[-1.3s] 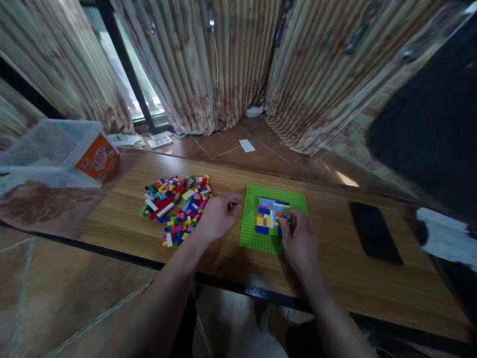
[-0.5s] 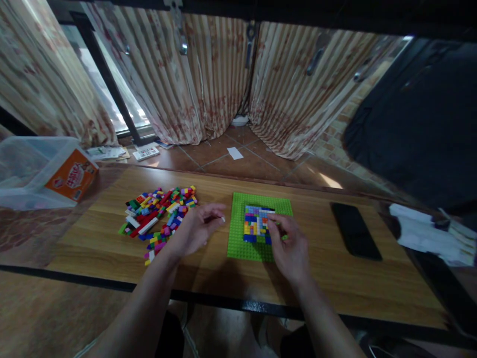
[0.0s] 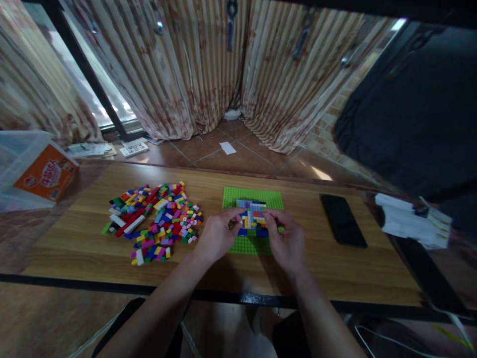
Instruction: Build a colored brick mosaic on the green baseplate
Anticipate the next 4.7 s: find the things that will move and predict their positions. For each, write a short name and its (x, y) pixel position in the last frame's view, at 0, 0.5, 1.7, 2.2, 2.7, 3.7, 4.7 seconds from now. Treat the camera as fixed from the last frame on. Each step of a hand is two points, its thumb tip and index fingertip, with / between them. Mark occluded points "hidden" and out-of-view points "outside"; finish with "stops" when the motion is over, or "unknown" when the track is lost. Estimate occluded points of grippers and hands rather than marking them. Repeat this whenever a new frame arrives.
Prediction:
small lime green brick: hidden hidden hidden hidden hidden (221, 214) (242, 215)
left hand: (239, 223)/(247, 212) (240, 221)/(247, 207) (237, 219)/(245, 206) (227, 215)/(235, 204) (187, 206)/(196, 197) (222, 213)/(228, 209) (238, 219)/(246, 208)
right hand: (268, 215)/(261, 215) (268, 215)/(261, 215) (254, 228)/(243, 218) (253, 231)/(242, 219) (259, 223)/(254, 213) (266, 215)/(259, 212) (261, 217)/(253, 214)

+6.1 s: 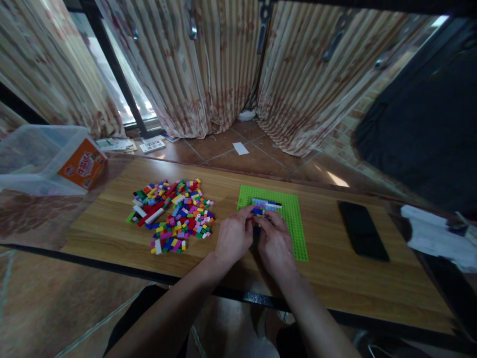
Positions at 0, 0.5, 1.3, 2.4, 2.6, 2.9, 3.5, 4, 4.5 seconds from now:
left hand: (248, 222)/(256, 209) (210, 210)/(217, 203) (216, 214)/(219, 218) (245, 219)/(248, 222) (246, 218)/(250, 222) (245, 218)/(252, 212) (247, 218)/(254, 200) (247, 215)/(252, 199) (249, 215)/(252, 201)
right hand: (265, 228)/(251, 219) (273, 221)/(264, 215) (271, 219)/(261, 216) (291, 215)/(281, 209) (291, 216)/(283, 211) (289, 216)/(282, 212) (280, 218)/(278, 212) stops

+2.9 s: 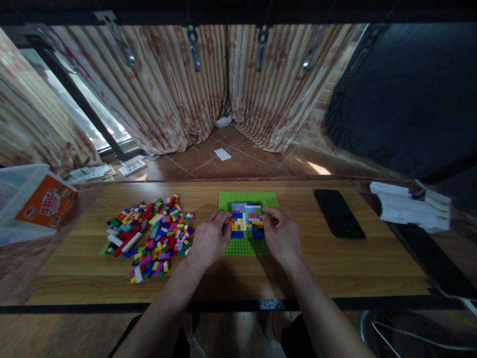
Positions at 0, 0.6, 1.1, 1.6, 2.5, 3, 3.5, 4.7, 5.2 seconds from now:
left hand: (226, 225)/(232, 219) (229, 226)/(232, 206) (227, 222)/(230, 205) (230, 222)/(231, 208) (222, 219)/(226, 212) (155, 201)/(163, 200) (120, 206)/(125, 204) (125, 208)/(130, 207) (129, 208)/(134, 207)
right hand: (266, 215)/(261, 212) (260, 219)/(258, 213) (261, 219)/(258, 213) (261, 222)/(258, 214) (260, 222)/(258, 216) (222, 234)/(217, 231) (165, 273)/(161, 271) (185, 251)/(184, 249) (182, 254)/(181, 252)

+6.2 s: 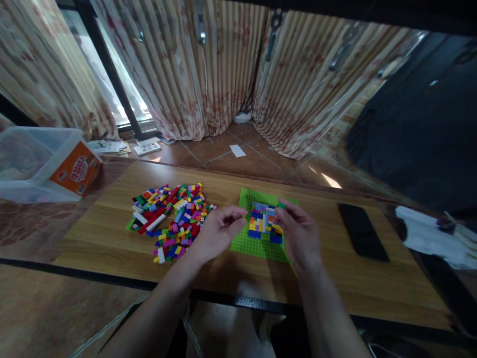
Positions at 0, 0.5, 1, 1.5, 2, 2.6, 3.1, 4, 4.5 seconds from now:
small dark green brick: (281, 205) (258, 221) (255, 224) hidden hidden hidden hidden hidden hidden
left hand: (248, 222)/(249, 218) (250, 230)/(255, 230) (251, 237)/(259, 230) (251, 236)/(258, 230) (253, 237)/(256, 226) (256, 239)/(260, 229) (255, 239)/(261, 229) (230, 210)/(237, 206) (192, 194)/(195, 191)
right hand: (278, 208)/(279, 200) (262, 220)/(257, 219) (260, 222)/(255, 220) (256, 222)/(252, 223) (267, 220)/(266, 210) (265, 222)/(267, 207) (264, 221)/(268, 207) (249, 223)/(251, 213) (215, 240)/(209, 235)

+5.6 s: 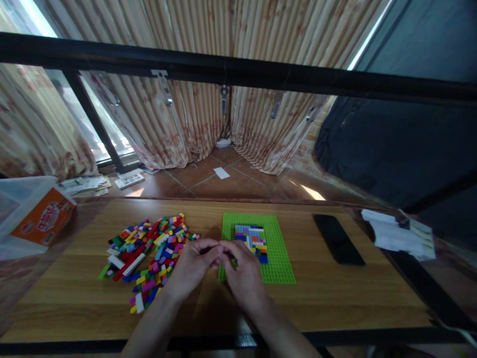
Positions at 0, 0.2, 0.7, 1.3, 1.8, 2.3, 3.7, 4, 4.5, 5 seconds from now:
small white brick: (229, 248) (238, 247) (258, 246) (258, 248) (260, 243) (257, 244) (252, 243) (272, 242) (261, 249) (264, 246)
left hand: (226, 248)/(226, 256) (230, 248)/(230, 252) (237, 250)/(237, 257) (241, 254)/(243, 258) (240, 253)/(242, 259) (239, 255)/(242, 258) (240, 247)/(241, 241) (234, 246)/(235, 242) (234, 253)/(239, 250) (236, 257)/(240, 247)
right hand: (224, 254)/(214, 247) (235, 251)/(225, 248) (267, 248)/(261, 248) (263, 248)/(256, 247) (267, 240)/(271, 237) (260, 241)/(265, 241) (254, 246)/(248, 245) (272, 245)/(269, 243) (263, 248)/(263, 252) (268, 245)/(268, 251)

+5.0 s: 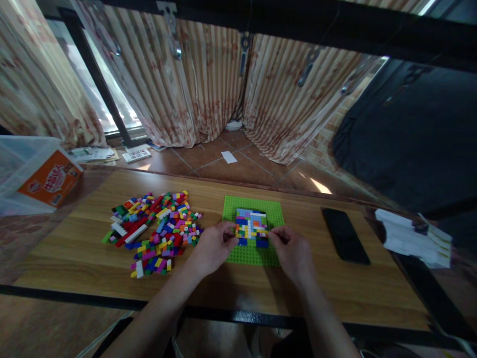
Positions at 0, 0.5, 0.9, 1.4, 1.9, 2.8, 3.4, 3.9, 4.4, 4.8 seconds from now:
red brick: hidden hidden hidden hidden hidden (200, 229) (245, 242) (254, 246) (251, 242) hidden
left hand: (236, 239)/(241, 230) (235, 240)/(241, 232) (235, 241)/(240, 232) (230, 243)/(238, 235) (180, 238)/(187, 226) (199, 231)/(208, 224) (246, 245)/(252, 241) (252, 248)/(257, 245) (242, 248)/(253, 235) (245, 249)/(246, 223)
right hand: (270, 231)/(270, 237) (264, 227)/(269, 235) (263, 229)/(268, 237) (263, 229)/(264, 237) (275, 224)/(273, 230) (277, 218)/(272, 224) (278, 219)/(271, 226) (272, 223)/(265, 226) (267, 226)/(268, 220) (252, 233)/(268, 216)

